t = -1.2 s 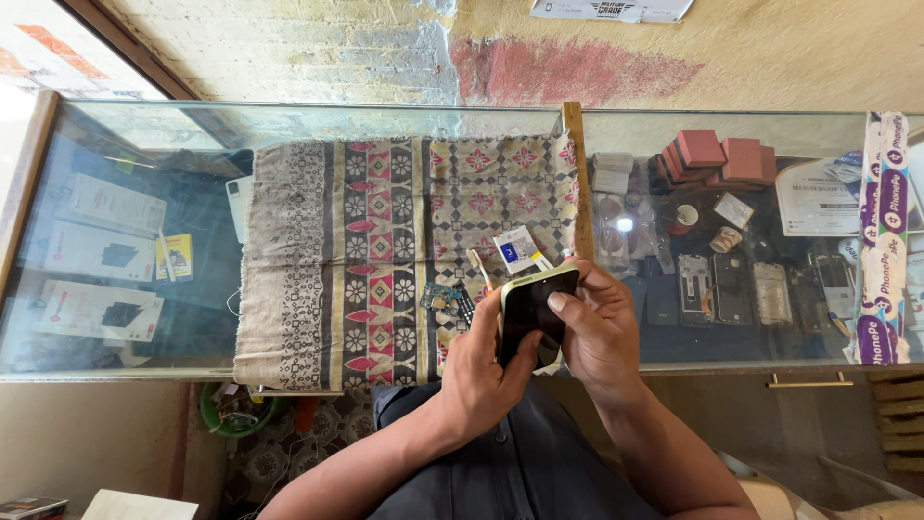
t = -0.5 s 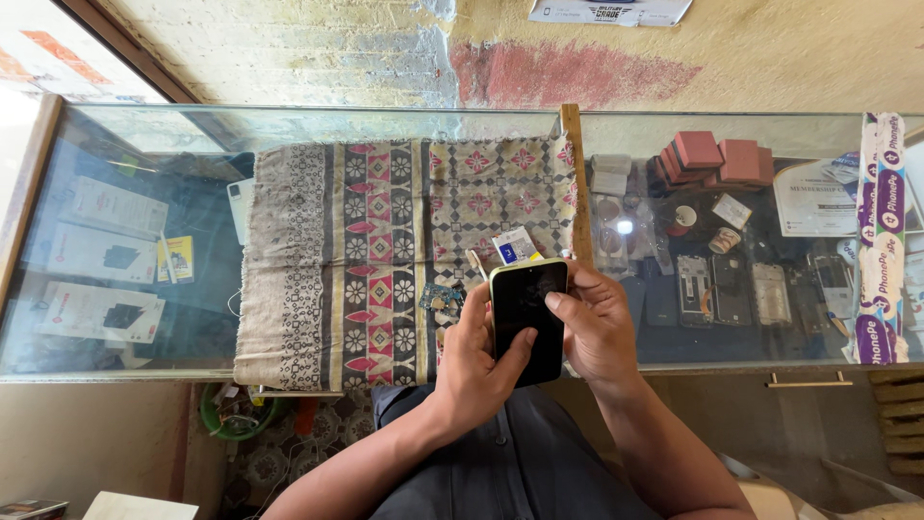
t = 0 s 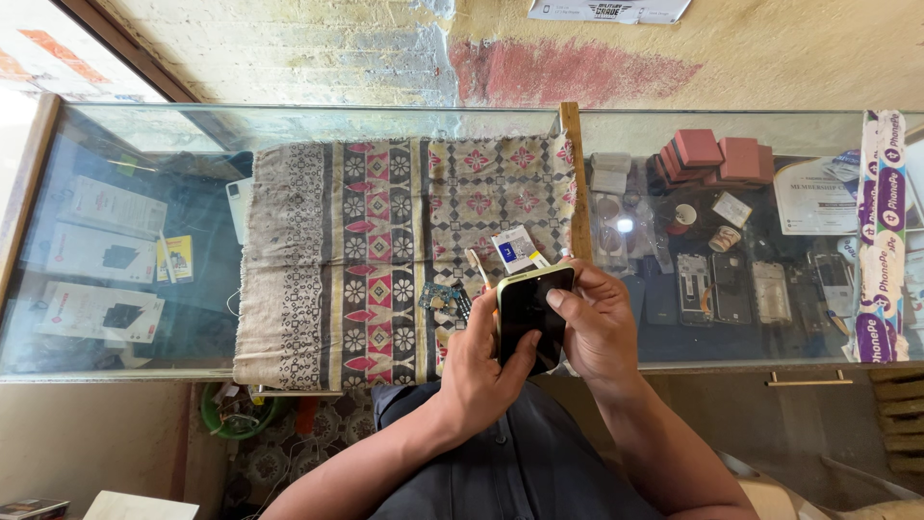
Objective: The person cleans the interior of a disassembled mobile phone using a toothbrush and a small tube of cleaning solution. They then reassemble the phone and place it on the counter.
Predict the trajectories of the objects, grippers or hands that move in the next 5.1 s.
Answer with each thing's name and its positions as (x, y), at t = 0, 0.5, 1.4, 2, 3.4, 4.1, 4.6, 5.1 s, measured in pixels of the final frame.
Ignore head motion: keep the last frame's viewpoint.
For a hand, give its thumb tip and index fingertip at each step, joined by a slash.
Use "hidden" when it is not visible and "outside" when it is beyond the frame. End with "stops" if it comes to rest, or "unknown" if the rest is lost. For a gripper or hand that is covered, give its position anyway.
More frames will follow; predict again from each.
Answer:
black-screen smartphone with pale green edge: (534, 319) (528, 319) (523, 320) (521, 320) (526, 319) (502, 331) stops
left hand: (534, 337)/(511, 288) (530, 327)/(510, 279) (526, 330)/(508, 281) (524, 328)/(507, 280) (528, 329)/(508, 283) (518, 305)/(492, 282) (509, 299)/(501, 279) (504, 299)/(512, 275)
right hand: (555, 296)/(551, 288) (553, 289)/(540, 276) (550, 296)/(534, 279) (552, 290)/(536, 278) (553, 279)/(538, 274) (527, 297)/(506, 299) (521, 309)/(505, 302) (531, 306)/(513, 303)

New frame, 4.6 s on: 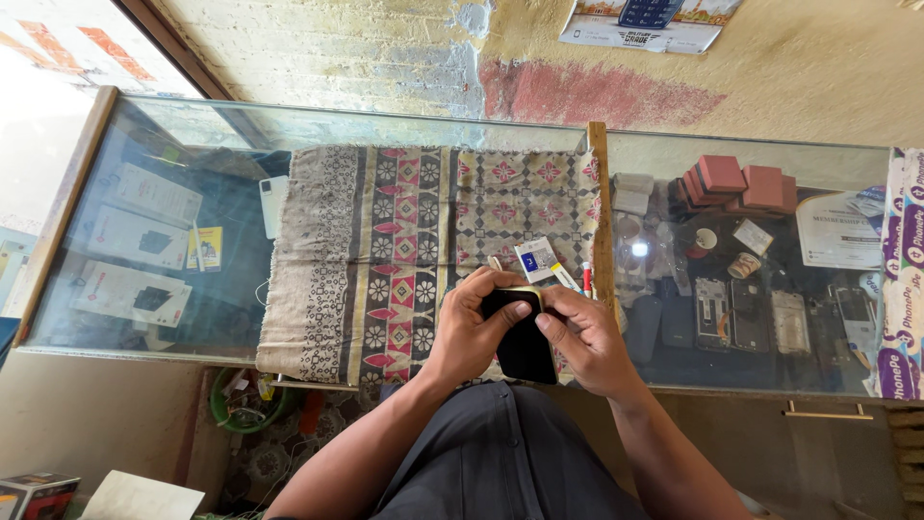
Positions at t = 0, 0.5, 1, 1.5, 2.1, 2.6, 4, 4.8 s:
black-screen smartphone with pale green edge: (521, 338) (526, 341) (526, 349) (521, 355) (525, 361) (518, 342) (528, 300) (522, 296)
left hand: (530, 306)/(523, 286) (525, 307)/(533, 284) (529, 312)/(527, 297) (547, 312)/(518, 305) (530, 319)/(525, 304) (513, 313)/(538, 277) (496, 267)/(496, 261) (427, 282)/(437, 294)
right hand: (540, 318)/(525, 309) (550, 316)/(533, 311) (544, 326)/(533, 320) (535, 328)/(526, 324) (545, 329)/(529, 323) (535, 308)/(524, 306) (545, 264)/(530, 258) (525, 256)/(528, 232)

